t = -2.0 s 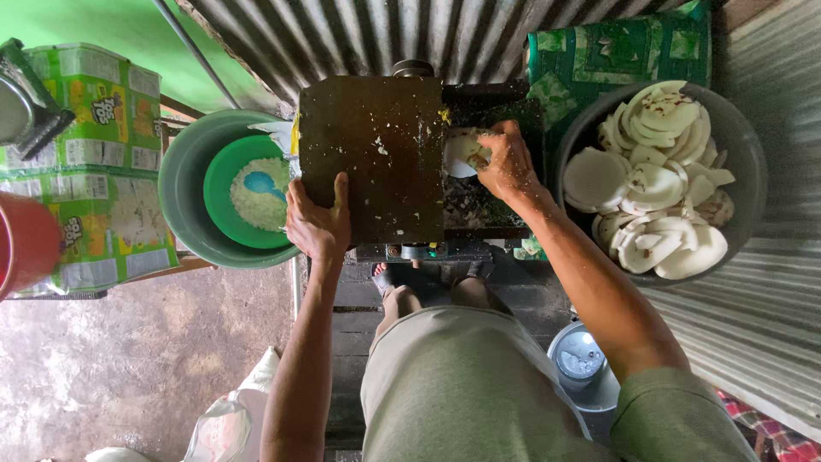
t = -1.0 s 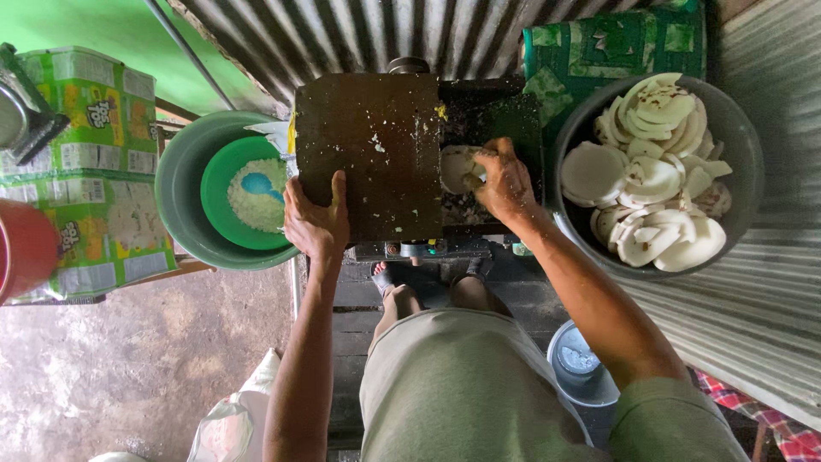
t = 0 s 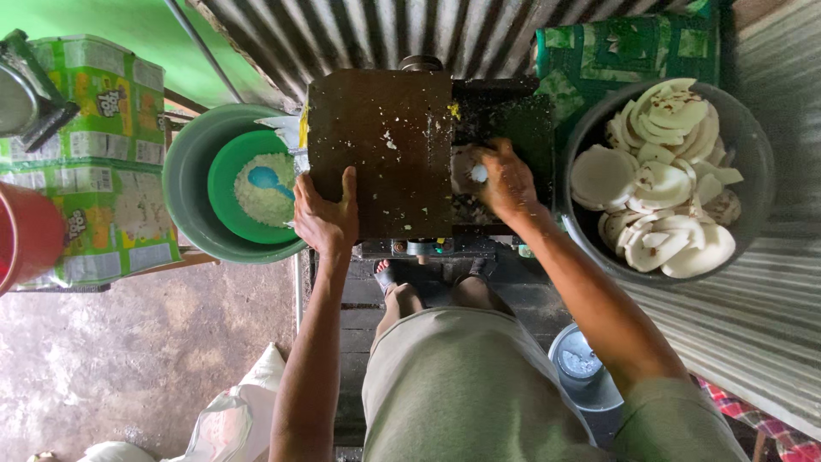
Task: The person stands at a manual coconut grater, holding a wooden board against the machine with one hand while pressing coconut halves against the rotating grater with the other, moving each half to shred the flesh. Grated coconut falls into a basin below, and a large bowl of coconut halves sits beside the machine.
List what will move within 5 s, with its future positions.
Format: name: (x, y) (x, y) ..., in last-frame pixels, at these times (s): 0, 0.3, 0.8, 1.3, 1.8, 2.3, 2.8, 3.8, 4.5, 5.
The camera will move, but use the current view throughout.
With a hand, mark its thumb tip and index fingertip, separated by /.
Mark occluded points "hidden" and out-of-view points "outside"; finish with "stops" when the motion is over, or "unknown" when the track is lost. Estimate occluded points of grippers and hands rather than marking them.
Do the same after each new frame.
right hand: (475, 183)/(474, 152) (481, 185)/(484, 165) (490, 160)/(485, 151) (489, 157)/(480, 154) (479, 160)/(470, 151) (476, 176)/(470, 161) (473, 173)/(465, 166) (486, 159)/(468, 152) (470, 158)/(469, 150) (474, 154)/(468, 148)

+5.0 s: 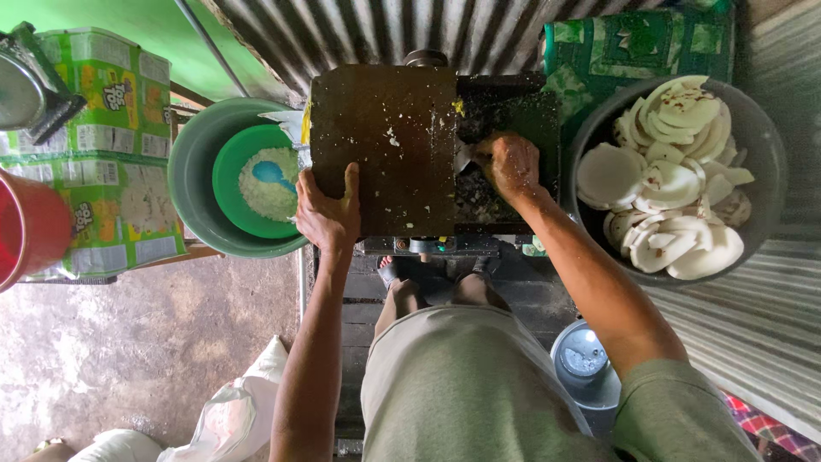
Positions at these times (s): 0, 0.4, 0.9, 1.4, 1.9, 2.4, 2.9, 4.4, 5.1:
white coconut half: (609, 175) (609, 175) (609, 175) (609, 175) (589, 173) (590, 169) (599, 168) (498, 155) (483, 160)
left hand: (357, 166)/(318, 176) (357, 165)/(318, 174) (352, 164)/(314, 176) (342, 164)/(302, 171) (335, 165)/(299, 177) (334, 166)/(298, 175) (340, 167)/(303, 176) (351, 165)/(312, 171) (353, 167)/(312, 171)
right hand: (480, 150)/(473, 144) (478, 154)/(470, 146) (475, 148)/(472, 148) (466, 143)/(465, 143) (583, 175)/(602, 143) (581, 152)/(593, 136) (615, 164)/(622, 141) (505, 173)/(505, 125) (492, 179)/(491, 130)

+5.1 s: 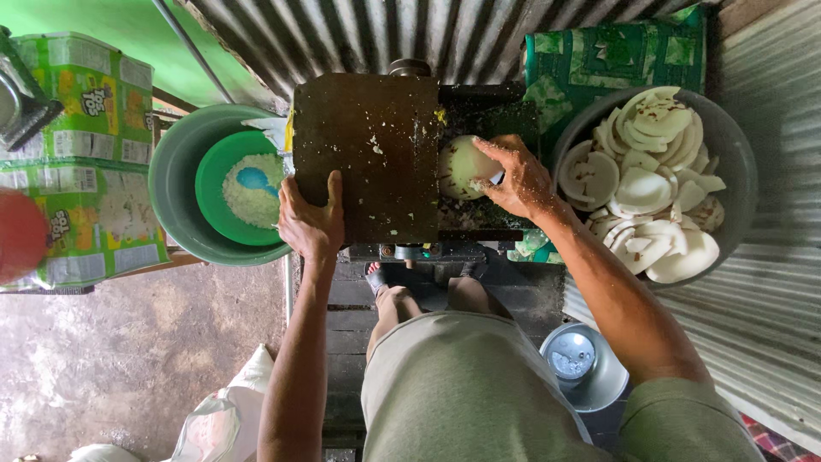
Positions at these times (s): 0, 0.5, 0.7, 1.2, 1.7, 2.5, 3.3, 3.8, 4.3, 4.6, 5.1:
right hand: (477, 185)/(475, 138) (472, 186)/(474, 143) (472, 187)/(475, 150) (464, 202)/(461, 161) (463, 199)/(458, 158) (466, 193)/(452, 157) (461, 188)/(458, 154) (457, 188)/(455, 149) (464, 180)/(468, 143) (461, 186)/(469, 148) (466, 182)/(472, 139)

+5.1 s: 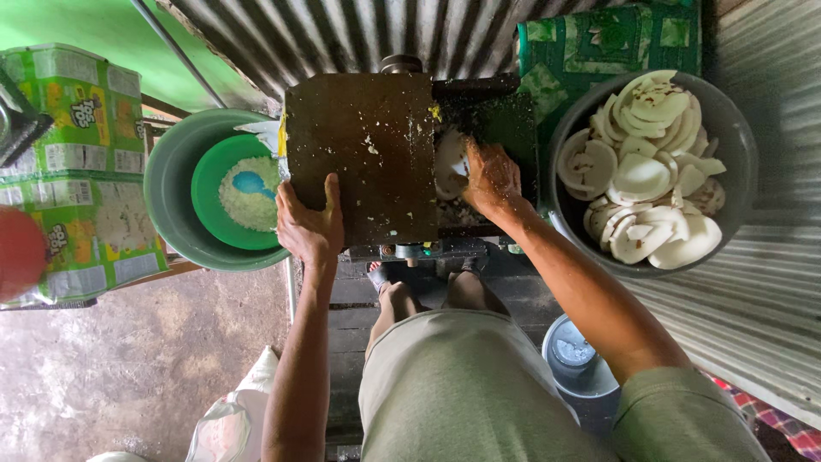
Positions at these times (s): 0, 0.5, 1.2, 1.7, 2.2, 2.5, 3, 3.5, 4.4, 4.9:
right hand: (464, 176)/(468, 133) (450, 175)/(470, 133) (483, 163)/(467, 145) (472, 180)/(471, 150) (482, 182)/(468, 159) (483, 177)/(469, 162) (472, 170)/(471, 154) (460, 174)/(459, 155) (471, 160)/(466, 146) (481, 175)/(480, 154)

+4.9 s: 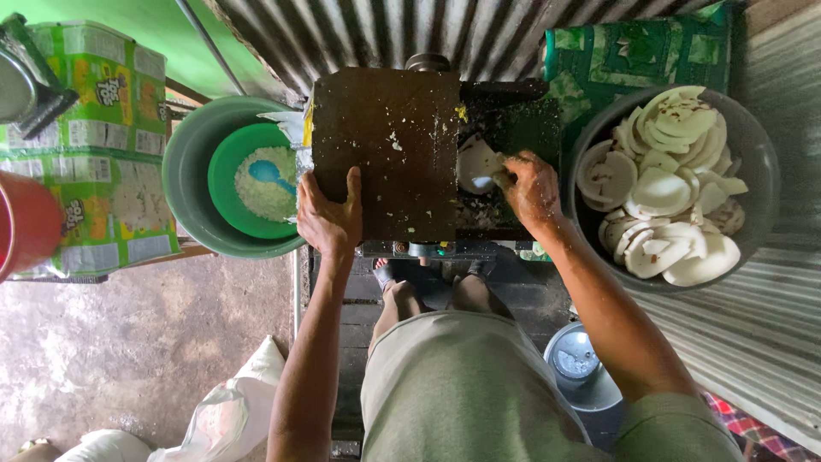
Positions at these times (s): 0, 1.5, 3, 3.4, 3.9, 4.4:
white coconut half: (477, 166) (471, 169) (466, 172) (465, 172) (456, 169) (444, 175)
left hand: (356, 171)/(316, 174) (358, 171)/(316, 175) (356, 169)/(316, 178) (355, 168)/(314, 174) (346, 169)/(310, 175) (331, 168)/(292, 171)
right hand: (498, 179)/(498, 157) (486, 170)/(480, 161) (479, 165)/(475, 155) (474, 160)/(470, 152) (463, 155)/(461, 153) (619, 164)/(622, 153)

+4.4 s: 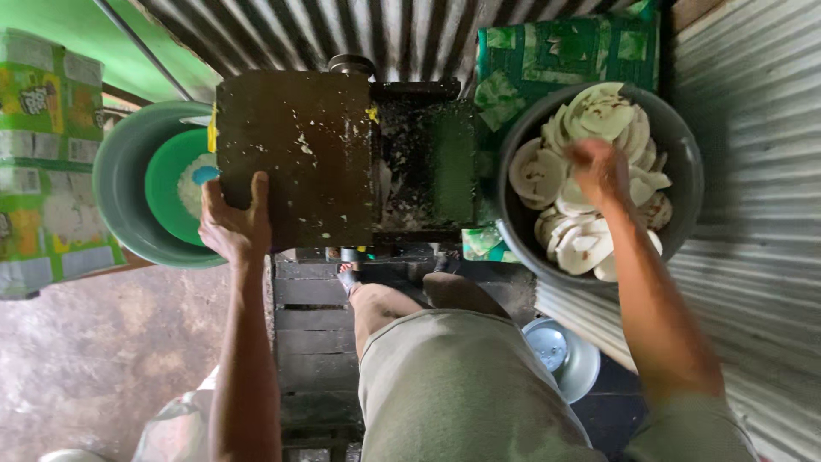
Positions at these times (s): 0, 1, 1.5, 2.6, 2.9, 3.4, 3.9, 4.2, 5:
brown-speckled coconut piece: (584, 190) (547, 172) (456, 168) (405, 182) (407, 181) (415, 165) (419, 150) (382, 133) (271, 192)
left hand: (263, 173)/(223, 178) (268, 170)/(233, 183) (279, 168)/(244, 176) (289, 166)/(251, 177) (289, 166)/(250, 177) (288, 166)/(245, 173) (289, 170)/(252, 179) (284, 168)/(219, 153) (285, 194)/(287, 182)
right hand: (565, 161)/(567, 151) (562, 177)/(559, 150) (506, 169)/(499, 133) (435, 181)/(431, 150) (436, 182)/(430, 154) (442, 167)/(441, 143) (449, 160)/(441, 134) (436, 150)/(428, 113) (372, 211)/(371, 164)

